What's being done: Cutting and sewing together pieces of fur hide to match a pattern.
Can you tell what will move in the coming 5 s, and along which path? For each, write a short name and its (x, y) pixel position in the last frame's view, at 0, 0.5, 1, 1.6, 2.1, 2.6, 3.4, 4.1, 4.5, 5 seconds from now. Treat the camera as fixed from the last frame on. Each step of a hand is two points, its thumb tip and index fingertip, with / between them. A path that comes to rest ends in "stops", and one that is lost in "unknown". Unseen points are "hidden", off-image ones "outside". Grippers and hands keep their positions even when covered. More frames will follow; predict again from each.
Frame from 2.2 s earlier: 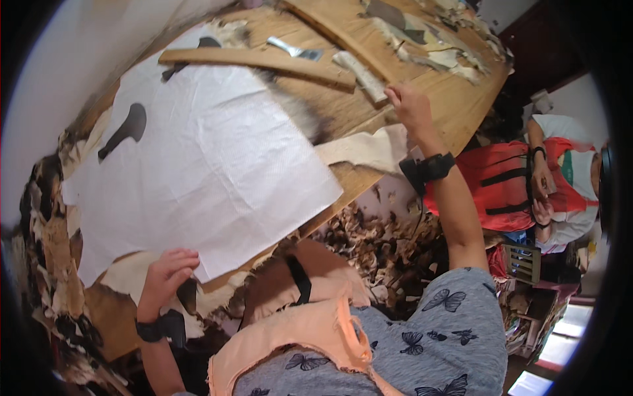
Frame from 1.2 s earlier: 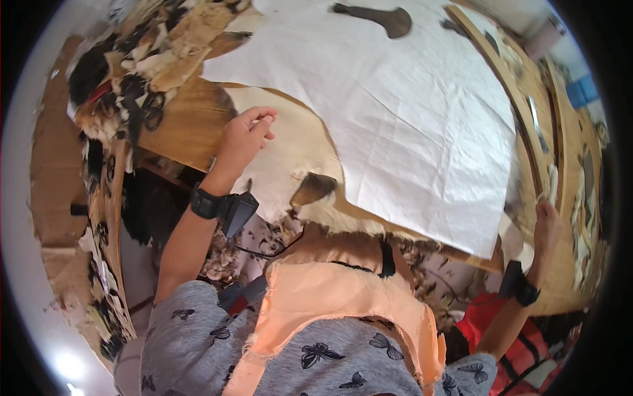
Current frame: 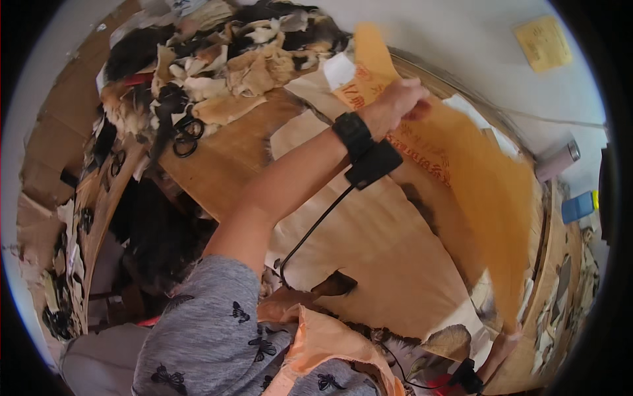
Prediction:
white and yellow pattern sheet with red print: (460, 158) (431, 135) stops
cream fur hide piece with a hole and leg flap: (371, 247) (371, 247) (365, 247) (363, 245) (368, 251) (363, 252) (363, 262) (365, 254) stops
sewing needle with white thread: hidden hidden hidden hidden hidden (453, 242) (438, 214) (434, 211) stops
left hand: (428, 93)/(432, 98) (402, 131)/(404, 127) (398, 197)/(399, 189) (399, 196)/(391, 191) (409, 215)/(404, 212) (401, 220)/(414, 207) (392, 246)/(413, 214) (413, 219)/(419, 213) (412, 219)/(416, 215) (410, 218)/(412, 213)
right hand: (505, 323)/(507, 322) (498, 319)/(502, 313) (422, 206)/(420, 205) (443, 251)/(440, 246) (436, 229)/(434, 226) (466, 250)/(459, 243) (426, 235)/(435, 229) (423, 230)/(430, 225) stops

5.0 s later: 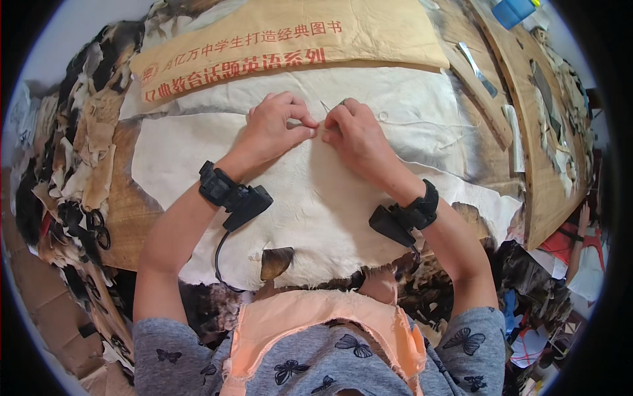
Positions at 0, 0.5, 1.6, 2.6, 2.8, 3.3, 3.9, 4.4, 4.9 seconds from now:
cream fur hide piece with a hole and leg flap: (302, 198) (303, 198) (306, 198) (408, 161) (406, 158) (402, 157) (406, 161) (325, 198) (309, 197)
sewing needle with white thread: (324, 107) (325, 107) (324, 126) hidden hidden hidden hidden (388, 133) (477, 151)
left hand: (308, 133)/(307, 126) (310, 131)/(313, 121) (303, 127)/(304, 122) (276, 108)/(282, 100) (278, 104)/(282, 100) (285, 104)/(288, 103) (292, 118)/(285, 92) (315, 129)/(325, 115) (311, 134)/(319, 126)
right hand: (327, 136)/(331, 124) (330, 129)/(331, 124) (334, 118)/(332, 115) (286, 115)/(294, 99) (287, 118)/(292, 100) (275, 114)/(277, 104) (301, 117)/(302, 109) (392, 135)/(387, 134) (504, 132)/(498, 131)

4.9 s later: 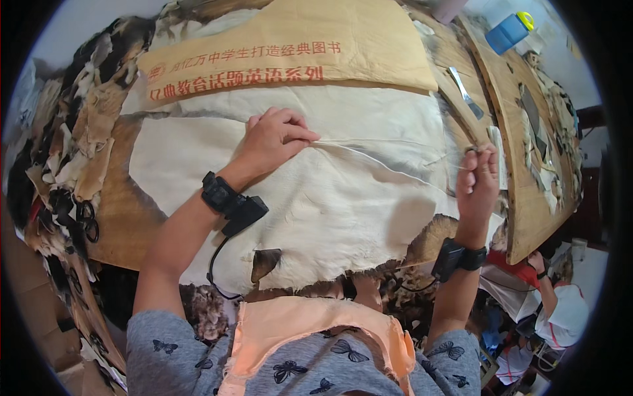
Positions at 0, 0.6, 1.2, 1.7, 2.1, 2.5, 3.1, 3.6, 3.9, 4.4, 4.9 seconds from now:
sewing needle with white thread: (460, 167) (425, 146) (386, 164) (354, 185) (328, 159) (314, 167) (336, 163) (319, 148) (333, 162) (317, 150) (385, 202)
left hand: (303, 146)/(311, 139) (299, 143)/(309, 136) (303, 145)/(309, 140) (303, 144)/(311, 140) (305, 140)/(313, 133) (306, 135)/(308, 125) (310, 133)/(307, 132) (316, 179)/(327, 165) (309, 135)/(306, 129) (313, 163)/(319, 155) (303, 130)/(299, 126)
right hand: (487, 150)/(480, 148) (434, 150)/(429, 144) (396, 154)/(394, 154) (363, 210)/(364, 205) (335, 185)/(330, 178) (328, 177)/(323, 174) (347, 171)/(341, 169) (333, 150)/(327, 143) (345, 168)/(340, 167) (324, 158)/(320, 156) (394, 206)/(391, 204)

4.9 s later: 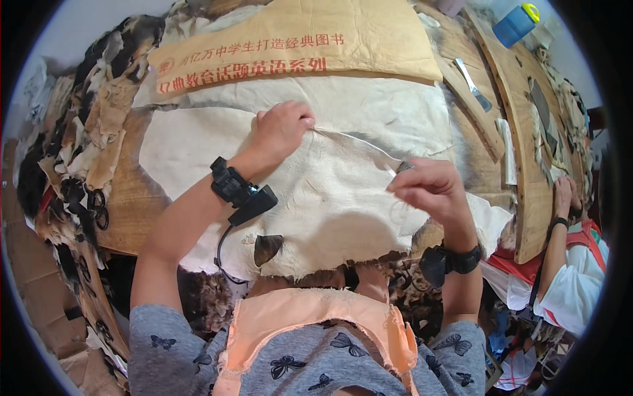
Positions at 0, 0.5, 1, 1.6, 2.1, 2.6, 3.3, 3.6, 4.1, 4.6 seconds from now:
cream fur hide piece with a hole and leg flap: (300, 196) (314, 198) (321, 195) (343, 209) (352, 207) (352, 217) (365, 214) (364, 212) (363, 215) (368, 217)
sewing needle with white thread: (388, 190) (404, 178) hidden hidden hidden hidden (462, 167) (465, 169) (469, 171) (431, 157)
left hand: (310, 121)/(306, 117) (339, 139)/(333, 141) (338, 135)/(332, 140) (395, 164)/(391, 154) (390, 162)/(376, 161) (392, 164)/(377, 167) (402, 174)/(404, 168) (403, 173)/(404, 166) (404, 173)/(411, 161) (407, 172)/(412, 166)
right hand: (397, 194)/(394, 192) (418, 182)/(413, 180) (495, 205)/(495, 197) (426, 162)/(423, 157) (418, 169)/(413, 166) (462, 182)/(460, 183) (455, 189)/(457, 185) (447, 192)/(454, 193) (455, 188)/(464, 191) (425, 179)/(433, 171)

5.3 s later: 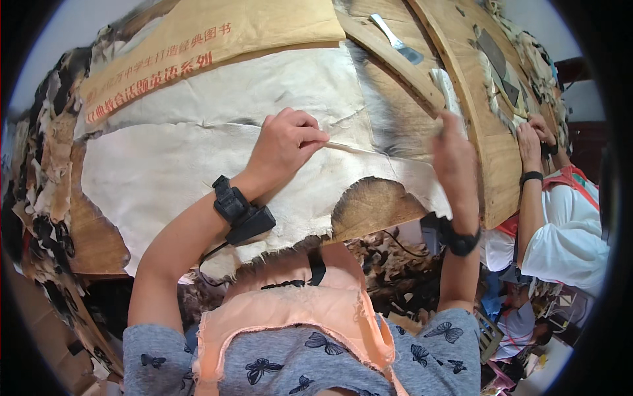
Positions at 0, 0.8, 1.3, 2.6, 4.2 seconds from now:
sewing needle with white thread: (341, 132) (336, 138) (332, 142) (316, 141) (338, 165)
left hand: (318, 144)/(324, 138) (319, 143)/(324, 138) (318, 142)/(321, 141) (313, 139)/(316, 138) (328, 153)/(337, 147)
right hand: (433, 139)/(436, 119) (348, 135)/(348, 134) (336, 140)/(341, 120) (331, 171)/(317, 163) (355, 176)/(350, 170)

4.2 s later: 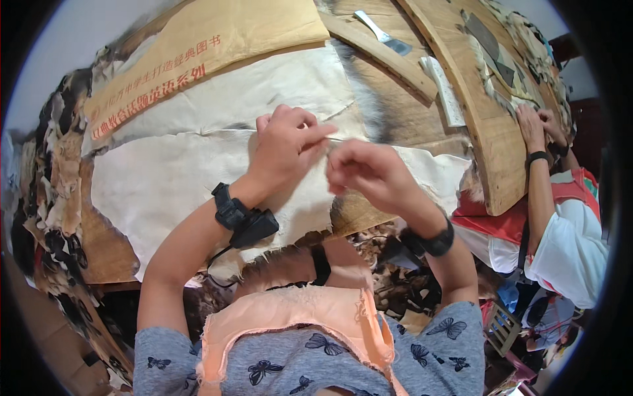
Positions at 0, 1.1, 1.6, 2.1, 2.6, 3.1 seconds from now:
cream fur hide piece with a hole and leg flap: (280, 206) (217, 180) (212, 187) (214, 185) (212, 178) (212, 177)
sewing needle with white thread: (329, 160) (328, 155) (332, 156) (336, 158) (346, 175) (351, 179)
left hand: (323, 151)/(332, 144) (320, 135)/(320, 131) (315, 131)/(314, 132) (336, 187)/(346, 180) (311, 136)/(312, 128) (310, 134)/(309, 130)
right hand: (347, 169)/(341, 164) (339, 163)/(335, 156) (473, 185)/(478, 182) (342, 146)/(340, 141) (358, 176)/(354, 173) (363, 183)/(358, 176)

